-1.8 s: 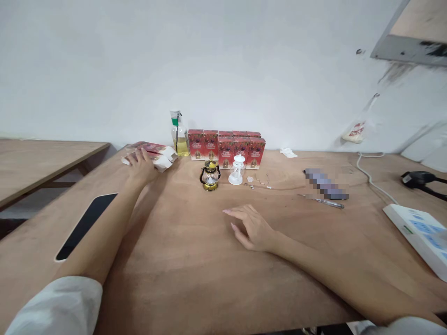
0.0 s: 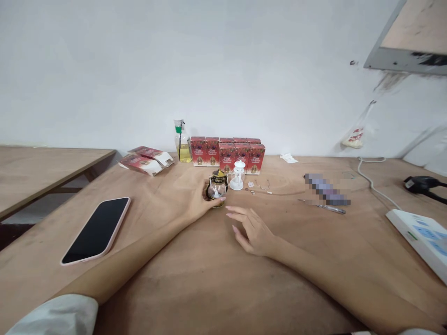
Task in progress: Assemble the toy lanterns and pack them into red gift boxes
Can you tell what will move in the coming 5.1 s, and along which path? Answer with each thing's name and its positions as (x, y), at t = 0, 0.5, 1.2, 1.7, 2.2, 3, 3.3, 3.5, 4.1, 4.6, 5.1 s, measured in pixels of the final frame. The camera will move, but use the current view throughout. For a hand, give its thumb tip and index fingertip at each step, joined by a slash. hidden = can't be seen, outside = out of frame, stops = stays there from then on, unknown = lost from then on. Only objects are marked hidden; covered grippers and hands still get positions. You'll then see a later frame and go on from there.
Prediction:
black and gold toy lantern: (218, 187) (226, 201) (226, 201) (227, 204) (225, 198) (223, 196) (223, 196) (221, 196) (216, 201) (222, 215) (229, 221)
thin gold wire lantern handle: hidden (233, 207) (248, 199) (246, 201) (255, 192) (272, 184) stops
left hand: (226, 199)/(217, 183) (230, 213)/(226, 194) (221, 194)/(221, 194) (223, 196)/(222, 196) (219, 191)/(220, 192) (217, 188)/(220, 190) (217, 188)/(221, 189) (215, 187)/(219, 189) (224, 211)/(217, 191) (232, 225)/(238, 218) (231, 228)/(237, 220)
right hand: (238, 228)/(227, 216) (238, 226)/(235, 211) (253, 193)/(253, 200) (244, 201)/(244, 202) (261, 188)/(260, 191) (274, 185)/(271, 185) (276, 188)/(270, 187) (278, 187)/(273, 181) (249, 213)/(248, 207) (236, 226)/(238, 223) (239, 219)/(235, 219)

